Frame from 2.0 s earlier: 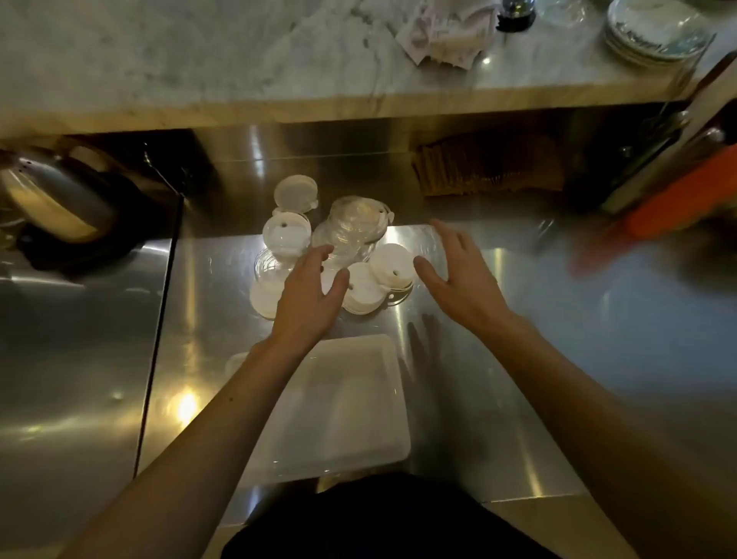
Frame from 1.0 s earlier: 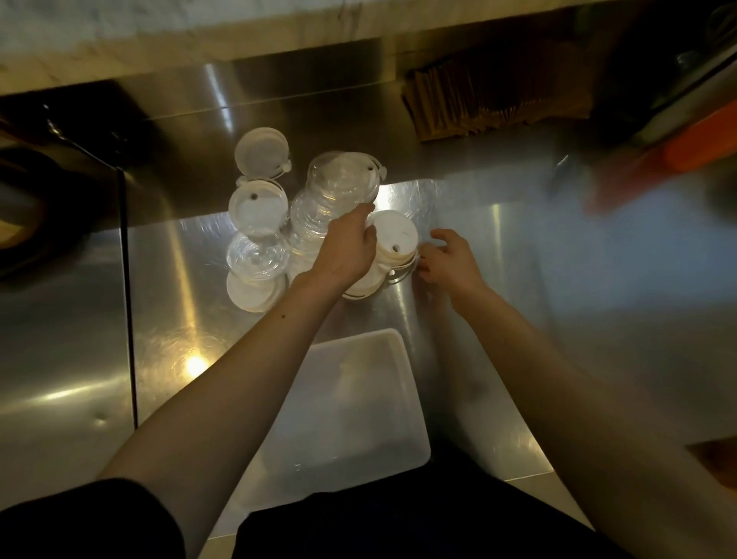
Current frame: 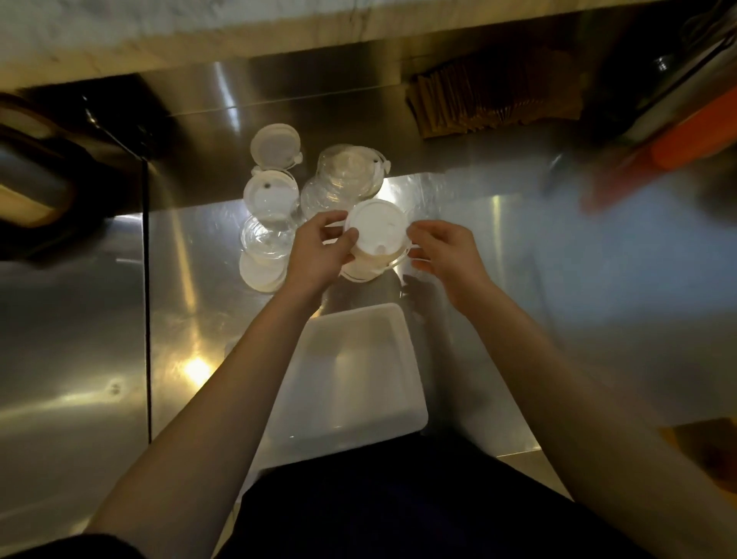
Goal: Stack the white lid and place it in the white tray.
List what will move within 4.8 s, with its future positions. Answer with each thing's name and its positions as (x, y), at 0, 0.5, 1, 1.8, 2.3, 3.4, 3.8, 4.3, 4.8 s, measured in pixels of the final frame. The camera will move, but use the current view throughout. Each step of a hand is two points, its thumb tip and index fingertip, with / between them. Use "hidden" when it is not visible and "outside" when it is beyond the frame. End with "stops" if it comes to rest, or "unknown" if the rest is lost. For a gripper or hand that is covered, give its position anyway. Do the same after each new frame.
stack of white lids: (375, 228) (348, 275) (315, 320) (271, 332) (270, 328) (294, 333) (294, 343) (298, 331) (309, 345)
white cup lid: hidden hidden (353, 268) (354, 249) (356, 252) (299, 317) (300, 322) (293, 318) (305, 336)
left hand: (354, 230)/(348, 213) (317, 283)/(313, 264) (296, 329)/(289, 313) (248, 336)/(256, 325) (246, 330)/(254, 322) (259, 317)/(281, 306) (263, 318)/(284, 309) (276, 335)/(285, 317) (278, 348)/(278, 329)
right hand: (411, 230)/(408, 228) (379, 275)/(379, 266) (369, 285)/(375, 270) (339, 274)/(369, 232) (350, 265)/(375, 237) (311, 351)/(309, 282) (318, 353)/(293, 285) (322, 313)/(310, 286) (322, 333)/(324, 315)

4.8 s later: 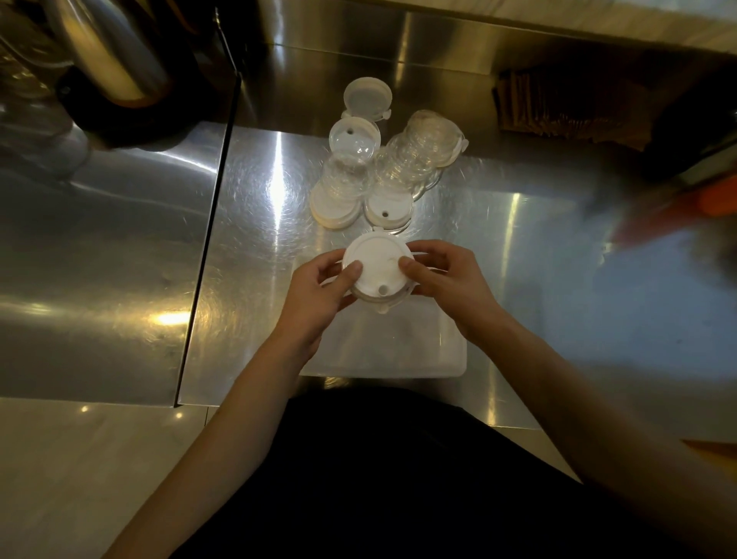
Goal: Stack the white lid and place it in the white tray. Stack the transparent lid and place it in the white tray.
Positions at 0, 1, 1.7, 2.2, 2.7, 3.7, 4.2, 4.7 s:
stack of white lids: (379, 273) (347, 301) (334, 303) stops
white cup lid: (378, 264) (345, 293) (332, 296) (332, 295) (334, 294) (334, 301) stops
left hand: (358, 264)/(355, 251) (342, 317)/(330, 297) (335, 325)/(327, 308) (334, 323)/(329, 312) (340, 308)/(310, 279) (346, 217)/(320, 196) (343, 201)/(316, 195) (340, 206)/(326, 203)
right hand: (403, 260)/(403, 248) (368, 292)/(370, 283) (365, 309)/(360, 293) (367, 311)/(358, 294) (375, 299)/(372, 280) (400, 212)/(412, 198) (399, 207)/(417, 203) (390, 206)/(412, 206)

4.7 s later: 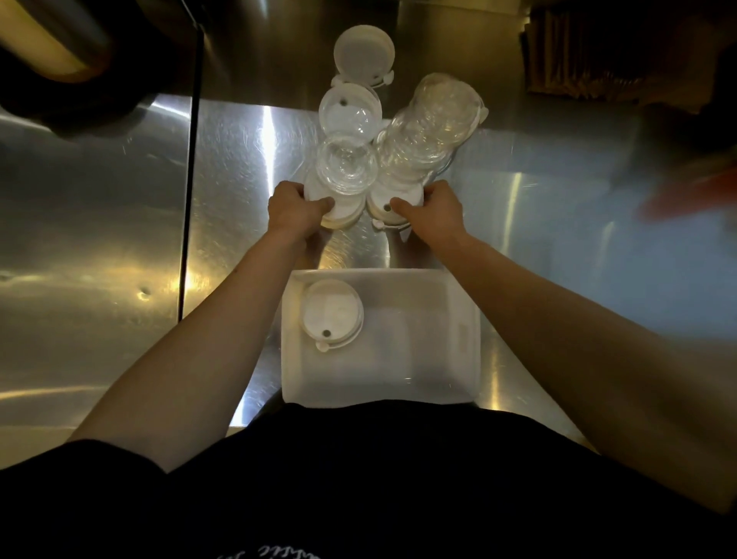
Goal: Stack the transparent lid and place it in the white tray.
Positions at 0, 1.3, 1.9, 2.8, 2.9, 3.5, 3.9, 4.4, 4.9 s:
stack of white lids: (335, 204) (319, 223) (295, 234) (354, 280) (362, 292) (350, 322) (347, 325) (358, 332) (371, 330)
stack of white lids: (394, 202) (422, 224) (391, 228) (420, 271) (423, 275) (394, 303) (384, 313) (373, 320) (381, 318)
left hand: (335, 202)/(318, 198) (313, 229)/(311, 216) (304, 246)/(290, 218) (345, 292)/(340, 263) (356, 300)/(351, 272) (337, 331)/(344, 296) (323, 322)/(332, 301) (331, 316)/(351, 306) (352, 325)/(374, 299)
right hand: (393, 200)/(418, 195) (440, 214)/(440, 209) (419, 234)/(417, 216) (456, 275)/(444, 252) (461, 278)/(448, 255) (410, 307)/(404, 267) (399, 307)/(401, 271) (387, 307)/(380, 276) (393, 298)/(389, 264)

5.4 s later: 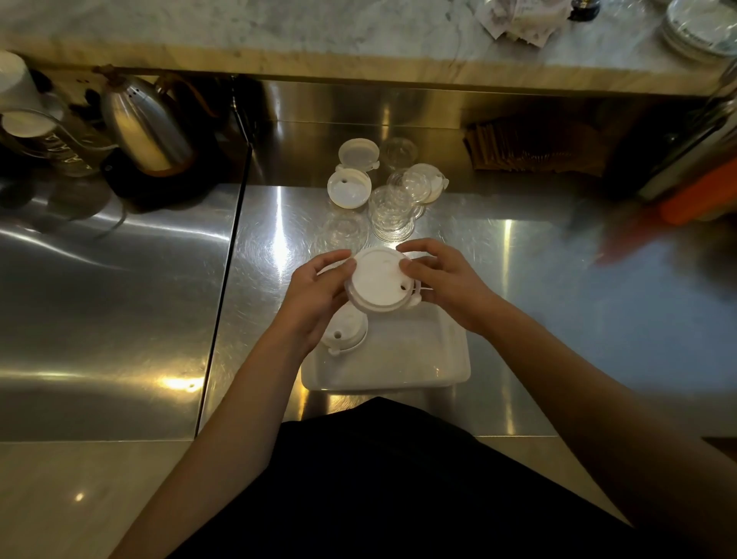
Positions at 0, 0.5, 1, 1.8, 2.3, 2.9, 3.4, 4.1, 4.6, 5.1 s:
stack of white lids: (381, 285) (376, 306) (351, 318) (345, 317) (346, 318) (342, 319) stops
stack of white lids: (381, 278) (376, 299) (351, 311) (344, 313) (346, 314) (342, 315) stops
left hand: (354, 264)/(353, 255) (347, 306)/(343, 288) (343, 332)/(344, 308) (337, 331)/(324, 298) (340, 333)/(333, 300) (333, 332)/(328, 300) (333, 336)/(336, 307) (334, 330)/(335, 304) (335, 304)/(333, 287) (337, 252)/(328, 238)
right hand: (404, 263)/(399, 251) (394, 302)/(399, 290) (368, 313)/(375, 308) (353, 318)/(364, 316) (355, 322)/(366, 319) (358, 324)/(367, 312) (360, 326)/(367, 319) (365, 321)/(368, 310) (373, 292)/(373, 286) (384, 248)/(385, 236)

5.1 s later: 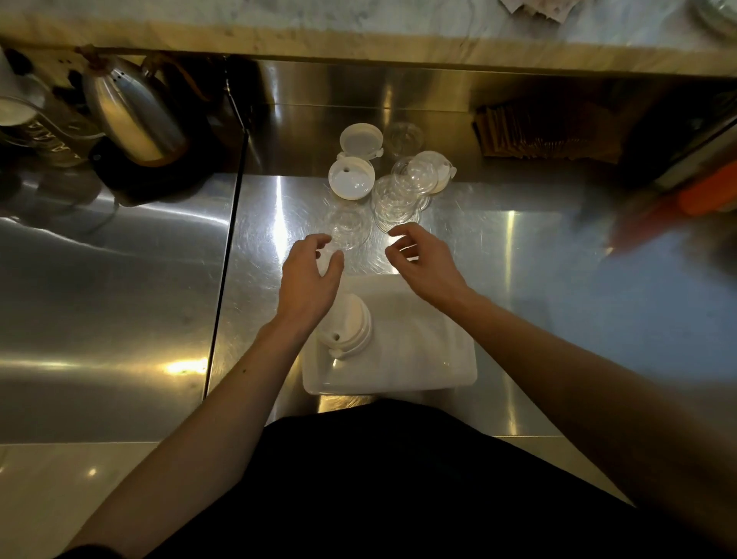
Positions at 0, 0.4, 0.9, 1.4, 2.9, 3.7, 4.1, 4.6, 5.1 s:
small stack of transparent lids: (344, 227) (344, 227) (344, 227) (341, 223) (365, 216) (395, 280) (404, 299) (415, 314) (415, 315)
left hand: (339, 251)/(330, 236) (329, 217)/(311, 209) (328, 211)/(312, 208) (330, 225)/(317, 222) (346, 228)/(338, 207) (376, 289)/(371, 269) (389, 307)/(381, 286) (394, 322)/(387, 303) (400, 333)/(409, 316)
right hand: (389, 247)/(390, 233) (370, 225)/(381, 212) (358, 218)/(373, 209) (355, 234)/(365, 226) (394, 220)/(394, 214) (423, 281)/(422, 269) (429, 303)/(432, 289) (444, 312)/(447, 299) (444, 327)/(439, 300)

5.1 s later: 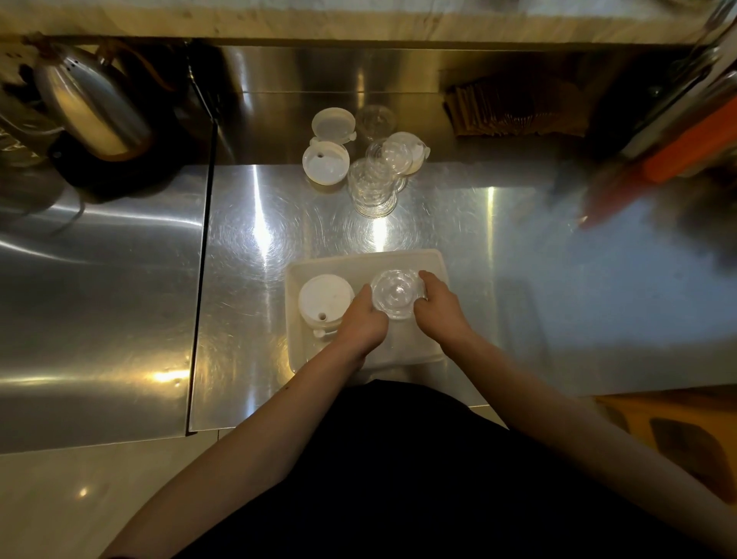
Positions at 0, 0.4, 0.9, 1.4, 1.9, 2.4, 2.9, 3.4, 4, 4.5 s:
left hand: (383, 311)/(391, 294) (387, 308)/(385, 292) (379, 318)/(377, 296) (383, 315)/(387, 302) (377, 290)/(372, 271) (363, 230)/(359, 214) (359, 182)/(346, 179) (362, 173)/(342, 182) (368, 185)/(346, 181) (370, 194)/(355, 185)
right hand: (426, 301)/(420, 277) (419, 303)/(418, 282) (420, 307)/(416, 286) (422, 302)/(418, 280) (414, 281)/(418, 259) (406, 230)/(413, 203) (402, 175)/(413, 157) (393, 155)/(415, 145) (392, 166)/(407, 159) (401, 182)/(409, 168)

